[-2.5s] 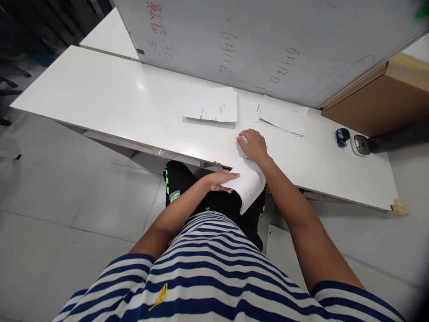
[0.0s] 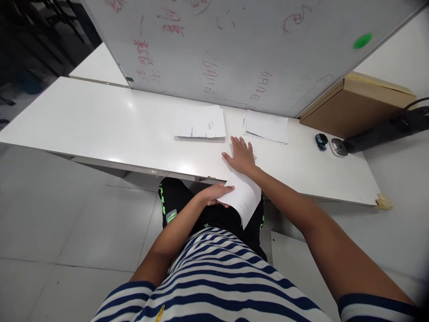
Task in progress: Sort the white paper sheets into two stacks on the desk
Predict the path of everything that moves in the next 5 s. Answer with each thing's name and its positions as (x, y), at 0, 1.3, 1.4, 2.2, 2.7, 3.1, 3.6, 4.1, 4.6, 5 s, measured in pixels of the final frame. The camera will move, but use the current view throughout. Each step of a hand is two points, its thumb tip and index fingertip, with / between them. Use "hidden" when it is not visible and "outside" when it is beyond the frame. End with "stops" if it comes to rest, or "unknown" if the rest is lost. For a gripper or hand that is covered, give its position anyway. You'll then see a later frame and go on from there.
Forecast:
white paper set: (244, 197) (246, 200) (246, 201) (249, 194) (241, 189) (244, 192) (287, 116) (273, 123) (272, 128) (272, 128)
beige stapler: hidden (241, 155) (254, 153) stops
left hand: (237, 187)/(235, 194) (239, 195)/(236, 202) (238, 194)/(235, 202) (225, 189)/(224, 199) (222, 192)/(215, 203) (223, 193)/(220, 201) (207, 158)/(206, 158) stops
right hand: (223, 153)/(231, 137) (233, 138)/(235, 132) (252, 131)/(248, 129) (262, 208)/(259, 215) (258, 204)/(255, 212) (262, 203)/(258, 209) (293, 133)/(296, 137) (283, 132)/(290, 133) (259, 126)/(265, 113) (213, 140)/(208, 132)

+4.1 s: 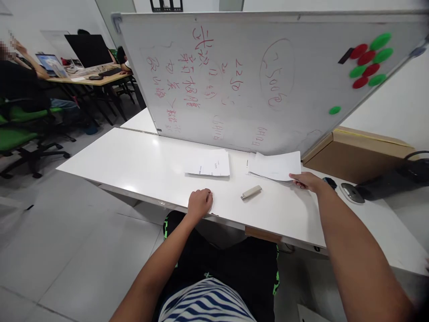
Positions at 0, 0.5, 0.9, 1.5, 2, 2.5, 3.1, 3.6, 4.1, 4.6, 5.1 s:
white sheet with sparse print: (208, 163) (208, 163) (208, 163) (207, 160) (208, 147) (201, 191) (183, 205) (180, 208) (197, 226) hidden hidden
white sheet with printed form: hidden hidden hidden hidden (196, 178) (196, 178) (196, 178) (180, 173) (149, 200) (157, 241) (157, 242)
left hand: (210, 194)/(210, 194) (211, 195)/(210, 195) (211, 195)/(210, 195) (211, 195)/(210, 196) (213, 196)/(211, 193) (164, 193)/(191, 184) (176, 213)/(175, 204) (174, 216)/(174, 207) (187, 214)/(187, 206) (181, 214)/(194, 208) (188, 216)/(194, 209)
right hand: (287, 175)/(294, 177) (261, 169)/(265, 159) (219, 178)/(215, 171) (218, 172)/(216, 173) (229, 166)/(225, 164) (227, 187)/(226, 192) (209, 182)/(207, 172) (215, 170)/(212, 171) (217, 170)/(217, 170) (207, 199)/(209, 202) (207, 203)/(209, 206)

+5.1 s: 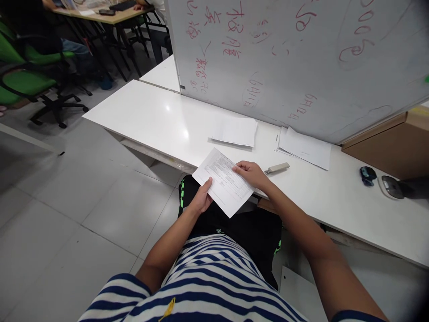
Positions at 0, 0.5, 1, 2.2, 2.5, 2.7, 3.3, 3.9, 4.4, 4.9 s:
white sheet with printed form: (223, 182) (223, 184) (222, 183) (233, 178) (235, 177) (235, 178) (210, 172) (203, 176) stops
blank white sheet: (233, 131) (233, 131) (233, 131) (233, 131) (233, 131) (233, 131) (233, 131) (233, 131) (231, 129) (235, 120)
left hand: (211, 178)/(216, 173) (213, 180)/(217, 175) (213, 181)/(217, 176) (215, 178)/(217, 175) (216, 177)/(218, 175) (216, 177)/(218, 175) (198, 178)/(199, 175) (198, 181)/(200, 180) stops
right hand: (233, 168)/(233, 172) (233, 169)/(233, 173) (233, 169)/(233, 173) (237, 205)/(228, 208) (238, 202)/(233, 208) (238, 202)/(232, 208) (238, 177)/(234, 179) (236, 144)/(229, 140) (234, 143)/(231, 146) (239, 127)/(237, 131)

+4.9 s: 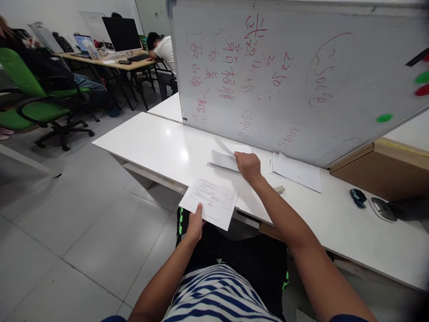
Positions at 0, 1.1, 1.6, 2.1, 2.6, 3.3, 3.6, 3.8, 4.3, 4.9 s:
blank white sheet: (232, 148) (229, 211) (228, 212) (228, 212) (228, 212) (225, 211) (228, 212) (234, 214) (260, 198) (256, 193)
left hand: (201, 204)/(203, 202) (206, 203)/(220, 208) (206, 202)/(220, 208) (209, 203)/(220, 210) (208, 202)/(220, 208) (207, 205)/(216, 205) (211, 206)/(213, 205) (212, 207)/(212, 202) (245, 193)/(245, 189) (242, 197)/(241, 192)
right hand: (236, 155)/(235, 158) (239, 196)/(239, 199) (238, 198)/(238, 201) (239, 199)/(238, 203) (238, 200)/(238, 203) (241, 234)/(235, 229) (246, 223)/(240, 223) (252, 225)/(247, 227) (275, 204)/(270, 198) (267, 203)/(264, 199)

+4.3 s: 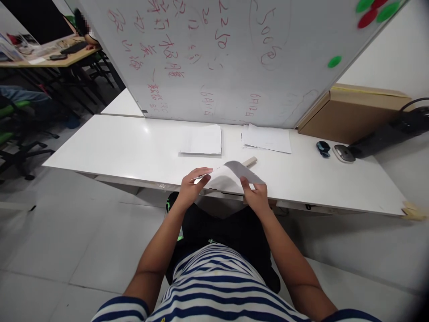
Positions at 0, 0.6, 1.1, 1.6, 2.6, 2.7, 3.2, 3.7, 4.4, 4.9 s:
beige stapler: (250, 163) (250, 163) (250, 163) (250, 163) (245, 167) (243, 167) (229, 171) stops
blank white sheet: (229, 176) (226, 172) (228, 170) (224, 176) (227, 200) (236, 208) (245, 204) (250, 207) (249, 205) (249, 203)
left hand: (210, 176)/(211, 172) (210, 180)/(211, 175) (210, 176)/(211, 177) (207, 177)/(208, 179) (212, 203)/(215, 200) (220, 204)/(221, 202) (229, 201)/(226, 194) (231, 202)/(223, 193) unknown
right hand: (242, 178)/(239, 173) (237, 179)/(236, 175) (237, 179)/(238, 175) (235, 182)/(237, 175) (251, 168)/(243, 161) (248, 166)/(241, 165) (232, 169)/(227, 171) (233, 169)/(227, 170) (233, 168)/(226, 169) (235, 165)/(223, 161)

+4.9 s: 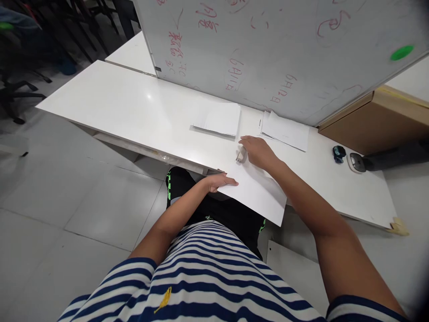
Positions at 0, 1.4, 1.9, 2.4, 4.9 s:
beige stapler: (241, 154) (234, 146) (235, 148) hidden hidden
left hand: (238, 184)/(228, 174) (241, 185)/(235, 180) stops
right hand: (250, 151)/(238, 144) (230, 143)/(229, 141) (229, 142)/(230, 142) (228, 143)/(228, 140) (231, 140)/(228, 137)

